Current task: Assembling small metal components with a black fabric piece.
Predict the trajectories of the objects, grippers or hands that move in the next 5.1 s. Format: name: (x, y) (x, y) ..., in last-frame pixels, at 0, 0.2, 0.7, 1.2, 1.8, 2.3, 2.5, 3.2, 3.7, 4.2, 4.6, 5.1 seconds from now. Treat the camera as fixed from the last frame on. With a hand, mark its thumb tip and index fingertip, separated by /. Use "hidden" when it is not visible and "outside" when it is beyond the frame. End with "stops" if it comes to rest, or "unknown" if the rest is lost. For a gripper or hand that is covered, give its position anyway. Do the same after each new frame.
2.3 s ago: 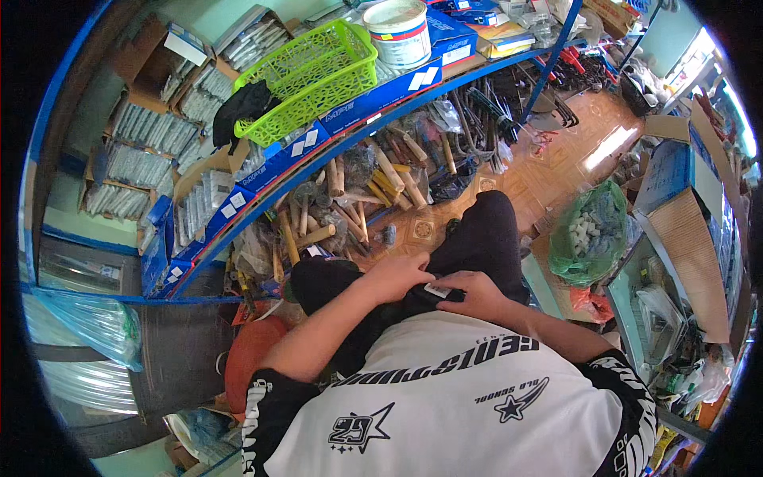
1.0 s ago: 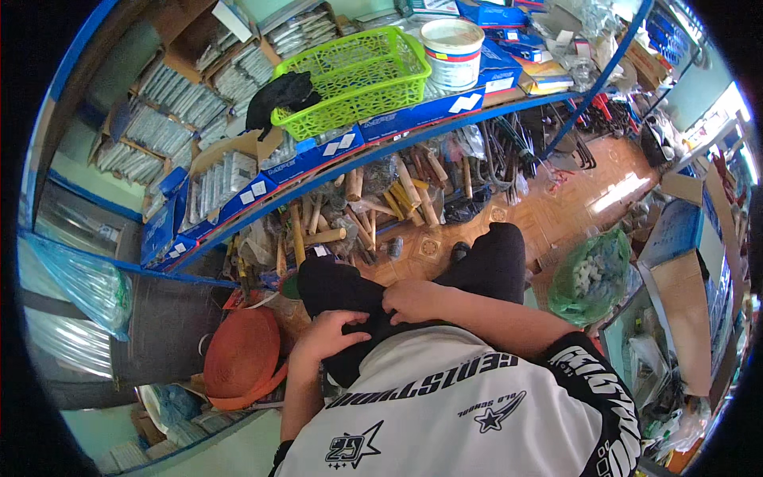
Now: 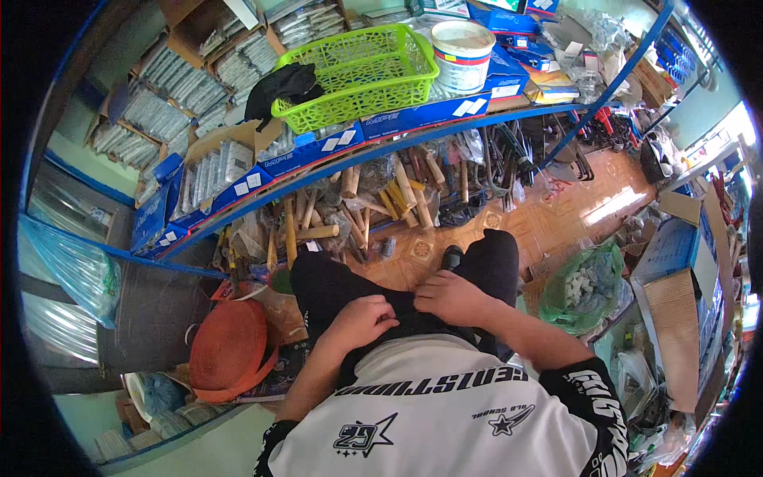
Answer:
black fabric piece: (281, 89) (281, 89) (281, 89) (281, 89) (281, 89) (281, 89) (281, 89) (223, 87) (208, 283) (268, 329) (286, 290) (360, 294)
silver metal bolt: hidden hidden hidden hidden hidden hidden hidden hidden hidden (441, 24) (459, 88) (393, 289)
left hand: (394, 325)/(388, 319) (392, 328)/(385, 323) (425, 309)/(424, 301) (416, 305)/(414, 298) (375, 306)/(350, 303) (326, 240)/(322, 249) (266, 126)/(266, 120) (177, 113)/(186, 101) (175, 294)/(191, 284) (243, 319)/(259, 323) (304, 320)/(300, 292) (335, 324)/(361, 294)
right hand: (430, 312)/(421, 306) (462, 317)/(453, 310) (467, 291)/(457, 287) (498, 342)/(490, 338) (478, 162)/(470, 134) (468, 36)/(460, 32) (446, 65)/(437, 65) (438, 55)/(437, 56) (463, 58)/(449, 57) (445, 21)/(442, 18) (470, 58)/(460, 53) (390, 282)/(383, 259)

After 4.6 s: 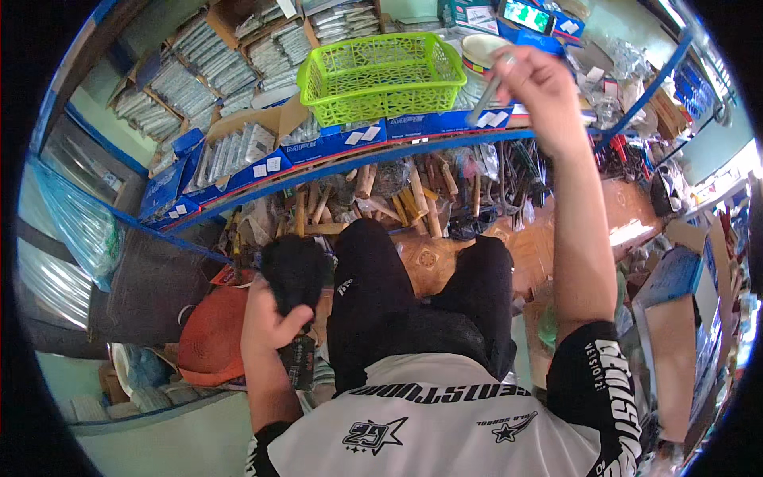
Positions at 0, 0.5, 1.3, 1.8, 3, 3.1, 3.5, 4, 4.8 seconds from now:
black fabric piece: (294, 272) (370, 281) (382, 277) (382, 271) (412, 241) (399, 234) (412, 229) (429, 240) (398, 229)
silver metal bolt: (486, 95) (409, 252) (419, 234) (418, 236) (407, 192) (397, 192) (424, 207) (457, 218) (423, 253)
left hand: (308, 305)/(307, 277) (341, 311)/(371, 282) (412, 278)/(414, 252) (406, 284)/(400, 264) (428, 230)/(420, 220) (397, 220)/(402, 207) (418, 222)/(424, 205) (464, 243)/(461, 201) (397, 213)/(401, 208)
right hand: (499, 68)/(490, 63) (405, 268)/(401, 245) (432, 260)/(416, 236) (423, 237)/(426, 228) (471, 229)/(475, 218) (445, 247)/(440, 244) (430, 235)/(432, 231) (451, 225)/(453, 233) (425, 257)/(424, 248)

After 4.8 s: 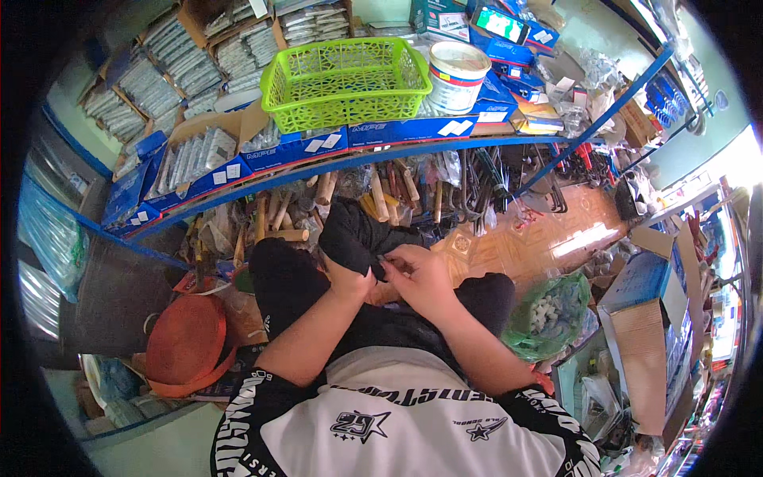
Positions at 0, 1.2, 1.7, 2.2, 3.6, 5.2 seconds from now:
black fabric piece: (358, 238) (314, 190) (287, 181) (205, 251) (188, 341) (387, 244)
silver metal bolt: (384, 261) (379, 193) (371, 171) hidden (353, 87) (353, 87)
left hand: (357, 223)/(360, 217) (317, 176)/(332, 164) (299, 175)/(299, 158) (237, 239)/(237, 225) (171, 362)/(165, 333) (399, 258)/(390, 224)
right hand: (385, 267)/(384, 258) (385, 219)/(369, 222) (369, 184)/(358, 183) (384, 57)/(395, 52) (454, 76)/(448, 73) (403, 259)/(413, 255)

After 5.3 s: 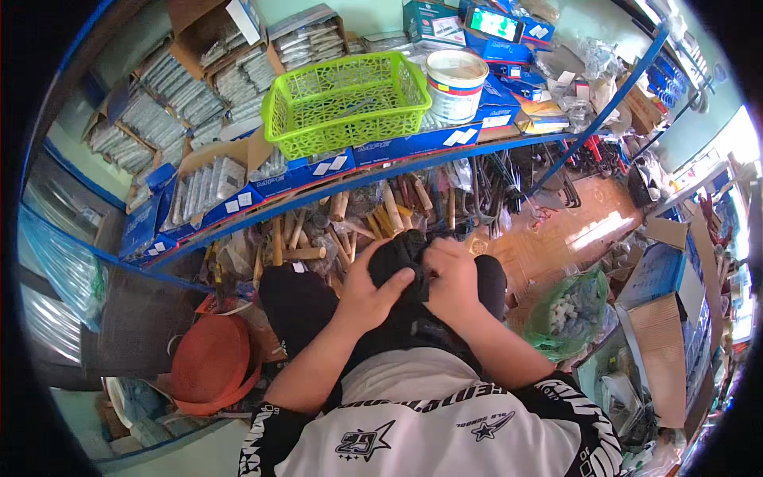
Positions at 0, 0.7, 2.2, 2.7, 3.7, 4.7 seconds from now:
black fabric piece: (399, 262) (396, 269) (388, 253) (240, 292) (229, 291) (234, 282)
silver metal bolt: hidden (420, 277) (420, 265) (365, 84) hidden hidden
left hand: (410, 272)/(399, 247) (393, 277)/(386, 243) (374, 242)/(385, 233) (208, 296)/(222, 271) (196, 299)/(205, 267) (200, 288)/(214, 257)
right hand: (418, 271)/(432, 270) (424, 277)/(431, 265) (414, 273)/(424, 254) (367, 92)/(358, 78) (438, 85)/(442, 83) (462, 82)/(456, 79)

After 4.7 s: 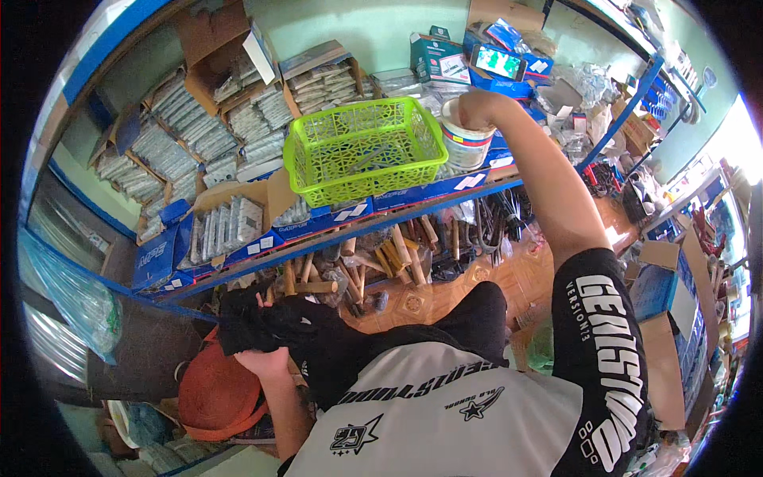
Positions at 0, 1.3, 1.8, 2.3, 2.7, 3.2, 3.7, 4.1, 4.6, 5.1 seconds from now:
black fabric piece: (260, 322) (261, 329) (323, 269) (366, 310) (384, 306) (457, 295) (440, 268) (406, 302) (423, 321) (455, 328)
silver metal bolt: hidden (463, 80) (351, 299) (386, 343) (403, 329) (423, 323) (445, 316) (438, 315) (440, 315) (470, 339)
left hand: (226, 328)/(239, 298) (227, 334)/(239, 303) (288, 268)/(311, 244) (327, 318)/(351, 294) (388, 317)/(360, 261) (454, 270)/(463, 269) (417, 252)/(435, 231) (361, 284)/(410, 263) (432, 315)/(423, 294) (446, 305)/(451, 314)
right hand: (470, 124)/(464, 120) (459, 77)/(462, 73) (356, 309)/(357, 294) (394, 350)/(385, 344) (404, 336)/(396, 333) (436, 324)/(433, 326) (447, 325)/(436, 323) (438, 334)/(435, 326) (426, 349)/(443, 347) (464, 349)/(476, 337)

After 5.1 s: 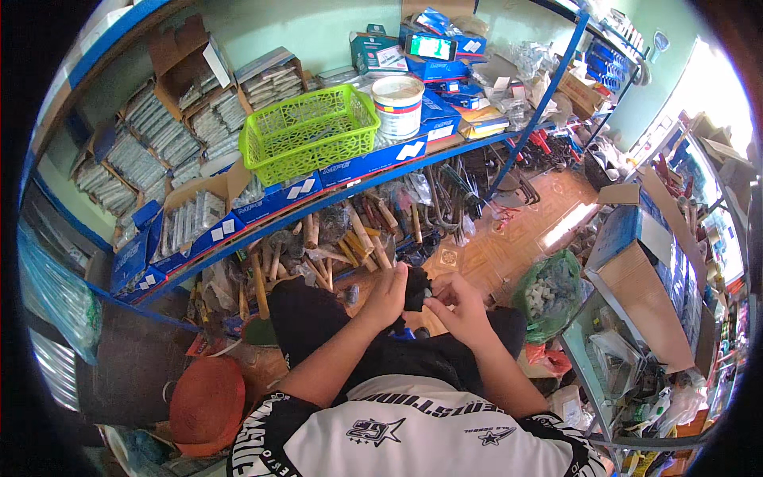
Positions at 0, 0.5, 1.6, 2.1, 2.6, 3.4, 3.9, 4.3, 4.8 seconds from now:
black fabric piece: (414, 287) (389, 264) (407, 275) (383, 291) (393, 289) (348, 274) (252, 261) (205, 310) (225, 302)
silver metal bolt: (428, 293) (421, 288) (403, 287) (396, 276) hidden hidden (329, 194) (326, 140) (326, 140)
left hand: (399, 264)/(408, 276) (354, 256)/(372, 250) (388, 276)/(401, 246) (375, 282)/(394, 262) (380, 259)/(390, 261) (299, 225)/(338, 248) (212, 246)/(238, 230) (196, 285)/(204, 261) (194, 297)/(198, 276)
right hand: (424, 304)/(434, 291) (438, 282)/(445, 272) (417, 300)/(416, 297) (402, 298)/(404, 300) (397, 315)/(404, 313) (358, 294)/(355, 286) (333, 198)/(335, 189) (338, 105)/(338, 91) (390, 120)/(378, 119)

